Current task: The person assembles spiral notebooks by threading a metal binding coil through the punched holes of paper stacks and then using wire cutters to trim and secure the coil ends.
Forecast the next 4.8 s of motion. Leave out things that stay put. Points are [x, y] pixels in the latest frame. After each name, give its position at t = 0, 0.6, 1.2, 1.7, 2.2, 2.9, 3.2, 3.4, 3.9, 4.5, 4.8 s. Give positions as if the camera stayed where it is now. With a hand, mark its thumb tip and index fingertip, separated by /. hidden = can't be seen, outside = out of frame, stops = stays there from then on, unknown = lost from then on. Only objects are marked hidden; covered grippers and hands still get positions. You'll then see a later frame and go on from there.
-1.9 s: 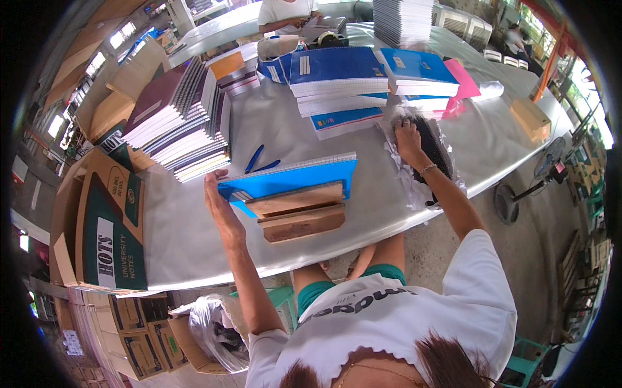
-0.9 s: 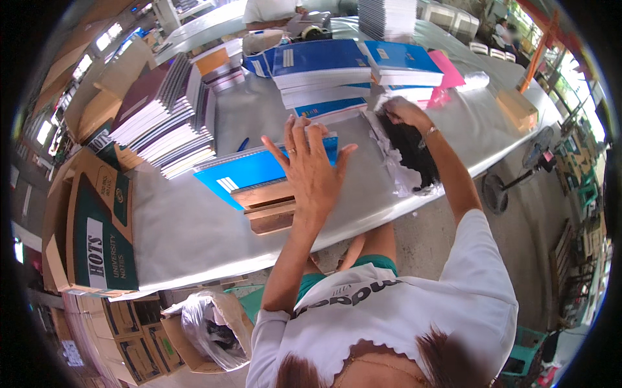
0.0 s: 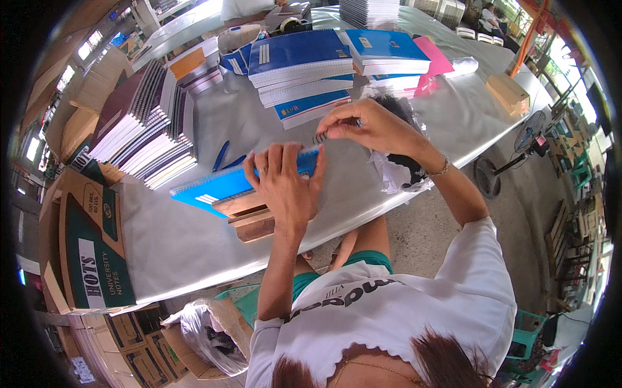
light blue notebook: [245, 181] [258, 205] [253, 205] [247, 192] [243, 181] [253, 193] [250, 189] [247, 189] [245, 180] stops
black spiral binding coil: [352, 131] [366, 188] [369, 182] [371, 151] [357, 129] [366, 202] [367, 191] [369, 186] [364, 169] [329, 133] [326, 134]
black rounded rubber pad: hidden [270, 167] [270, 167] [270, 167] [270, 167] [270, 167] [293, 152] [316, 148] [311, 120] [337, 107] [307, 138]
left hand: [318, 151]/[299, 150] [328, 206]/[316, 198] [329, 205]/[316, 196] [323, 182]/[308, 171] [315, 151]/[303, 129] [323, 216]/[325, 196] [326, 208]/[327, 187] [321, 198]/[321, 179] [319, 177]/[314, 157] [321, 145]/[288, 136] [320, 151]/[287, 136]
right hand: [331, 136]/[321, 130] [341, 198]/[333, 195] [342, 198]/[335, 197] [345, 174]/[334, 169] [326, 139]/[330, 134] [279, 184]/[260, 173] [294, 172]/[285, 149] [325, 168]/[309, 136] [327, 113]/[301, 109] [368, 87]/[319, 83] [347, 128]/[312, 114]

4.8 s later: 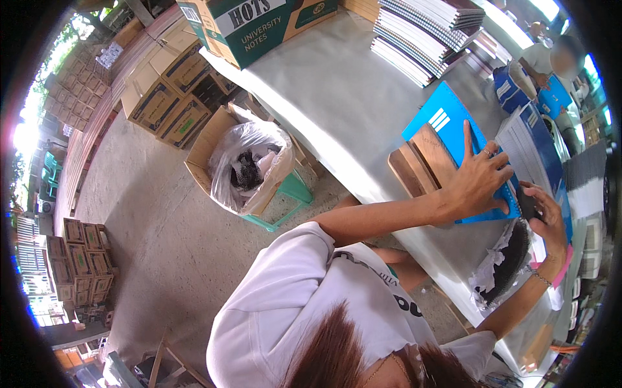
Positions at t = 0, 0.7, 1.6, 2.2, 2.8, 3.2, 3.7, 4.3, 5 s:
light blue notebook: [465, 153] [461, 149] [463, 166] [468, 167] [466, 162] [469, 162] [467, 162] [474, 161] [461, 164]
black spiral binding coil: [520, 211] [511, 209] [505, 196] [496, 194] [503, 185] [500, 180] [490, 173] [488, 162] [484, 178]
black rounded rubber pad: [528, 204] [517, 202] [537, 188] [513, 187] [530, 172] [523, 183] [508, 177] [508, 171] [518, 190]
left hand: [502, 210]/[505, 177] [494, 213]/[499, 185] [485, 185]/[483, 158] [486, 179]/[482, 154] [482, 169]/[478, 138] [481, 164]/[476, 133] [475, 159]/[472, 132] [471, 137]/[469, 110] [449, 131]/[446, 107]
right hand: [536, 230]/[528, 193] [514, 210]/[510, 192] [537, 183]/[521, 165] [493, 197]/[488, 180] [516, 170]/[499, 160] [502, 158]/[487, 157] [479, 157]/[474, 160] [476, 146]/[474, 158] [534, 182]/[497, 162]

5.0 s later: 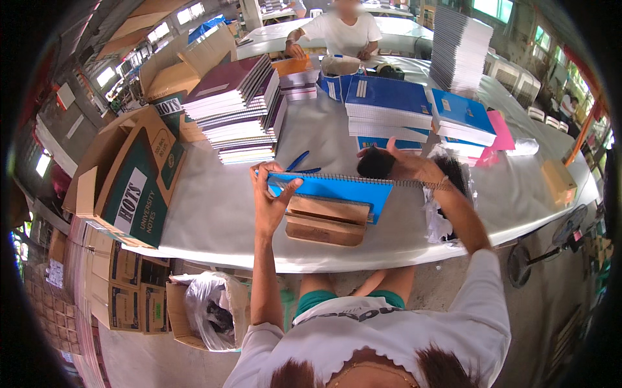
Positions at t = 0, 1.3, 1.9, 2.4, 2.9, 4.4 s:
black spiral binding coil: [355, 179] [350, 180] [345, 171] [346, 165] [340, 168] [340, 181]
black rounded rubber pad: [375, 163] [306, 165] [305, 154] [323, 153] [292, 152] [327, 161]
slotted wooden stand: [327, 220] [327, 220] [327, 220] [327, 220] [327, 220] [341, 221]
left hand: [299, 180]/[281, 168] [290, 175]/[270, 155] [282, 173]/[267, 154] [284, 166]/[271, 144] [280, 169]/[265, 148] [280, 201]/[279, 204]
right hand: [393, 135]/[359, 154] [313, 165]/[295, 163] [311, 139]/[291, 151] [312, 157]/[303, 148] [298, 134]/[279, 147] [399, 182]/[398, 176]

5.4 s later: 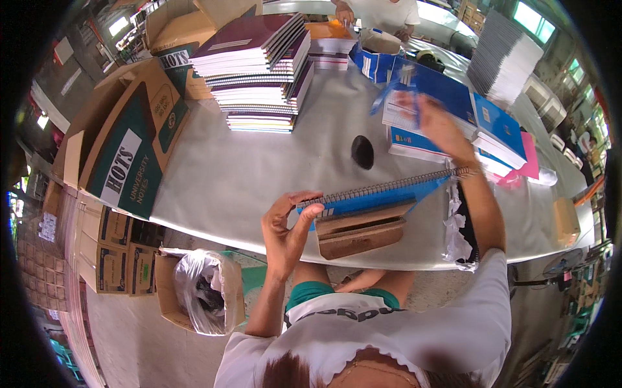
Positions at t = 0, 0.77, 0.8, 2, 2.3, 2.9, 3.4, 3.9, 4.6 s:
light blue notebook: [377, 198] [378, 192] [378, 193] [355, 190] [204, 151] [216, 194] stops
dark blue notebook: [437, 90] [437, 90] [437, 90] [437, 90] [437, 90] [439, 92] [444, 90] [468, 123] [414, 183]
black spiral binding coil: [384, 186] [385, 179] [385, 179] [357, 171] [150, 138] [188, 191] stops
blue-handled wire cutters: [397, 85] [329, 256] [328, 256] [429, 220] [443, 228] stops
slotted wooden stand: [361, 231] [361, 231] [361, 231] [361, 231] [361, 231] [361, 231] [364, 224] [353, 221] [329, 221]
left hand: [321, 205]/[315, 196] [316, 210]/[317, 199] [316, 210]/[317, 199] [279, 203]/[282, 192] [148, 203]/[151, 196] [176, 207]/[162, 207] [320, 229]/[311, 201] [300, 199]/[296, 180] [281, 190]/[277, 169]
right hand: [415, 98]/[398, 102] [330, 257]/[334, 225] [329, 257]/[333, 226] [426, 205]/[439, 190] [481, 133]/[486, 126] [470, 106]/[470, 119] [473, 110]/[480, 113] [479, 172]/[485, 165] [435, 214]/[435, 211]

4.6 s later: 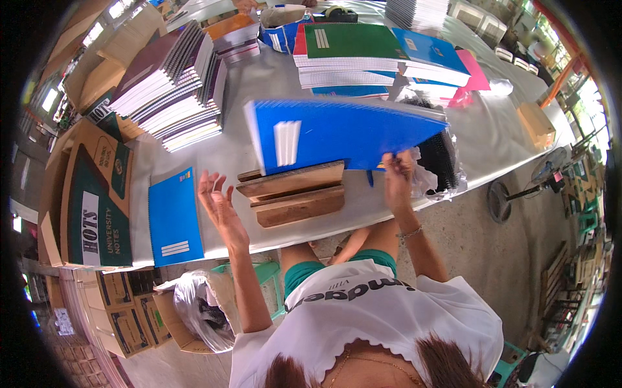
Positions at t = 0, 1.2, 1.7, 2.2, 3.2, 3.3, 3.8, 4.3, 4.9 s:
dark blue notebook: [345, 133] [266, 166] [269, 164] [275, 187] [267, 166] stops
black spiral binding coil: hidden hidden [377, 121] [403, 166] [392, 154] [391, 150] [390, 143] stops
left hand: [216, 190]/[210, 173] [352, 163]/[324, 125] [348, 143]/[326, 131] [349, 189]/[336, 189] [351, 160]/[334, 138] [353, 158]/[336, 136] [350, 152]/[336, 134] [355, 152]/[338, 135] [355, 154]/[340, 137]
right hand: [384, 155]/[384, 152] [411, 105]/[410, 96] [372, 130]/[358, 120] [372, 180]/[359, 176] [366, 162]/[360, 152] [366, 156]/[361, 146] [367, 150]/[358, 136] [372, 143]/[360, 132] [366, 151]/[359, 135]

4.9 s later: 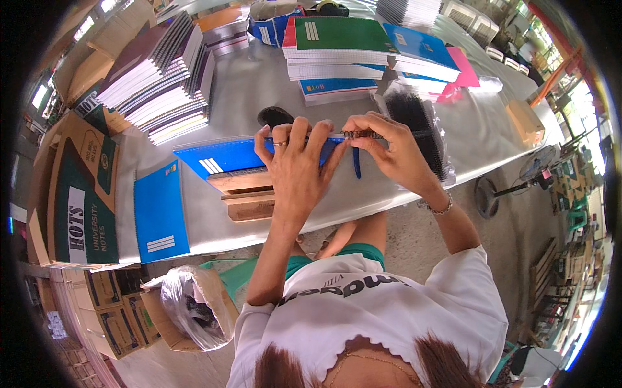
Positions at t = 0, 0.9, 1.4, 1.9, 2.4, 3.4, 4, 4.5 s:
black spiral binding coil: [384, 135] [380, 153] [379, 144] [387, 172] [381, 155] [370, 151] [351, 143] [339, 135]
black rounded rubber pad: [275, 117] [275, 117] [275, 117] [275, 117] [286, 124] [343, 132] [341, 125] [342, 120]
left hand: [344, 144]/[329, 128] [341, 156]/[328, 141] [337, 149]/[326, 130] [339, 167]/[339, 149] [336, 165]/[338, 150] [327, 157]/[290, 142] [322, 158]/[291, 143] [311, 148]/[270, 133]
right hand: [355, 142]/[349, 126] [363, 152]/[350, 138] [361, 149]/[349, 133] [333, 131]/[327, 129] [287, 144]/[272, 123] [351, 147]/[325, 137] [336, 141]/[333, 124] [345, 110]/[319, 114]

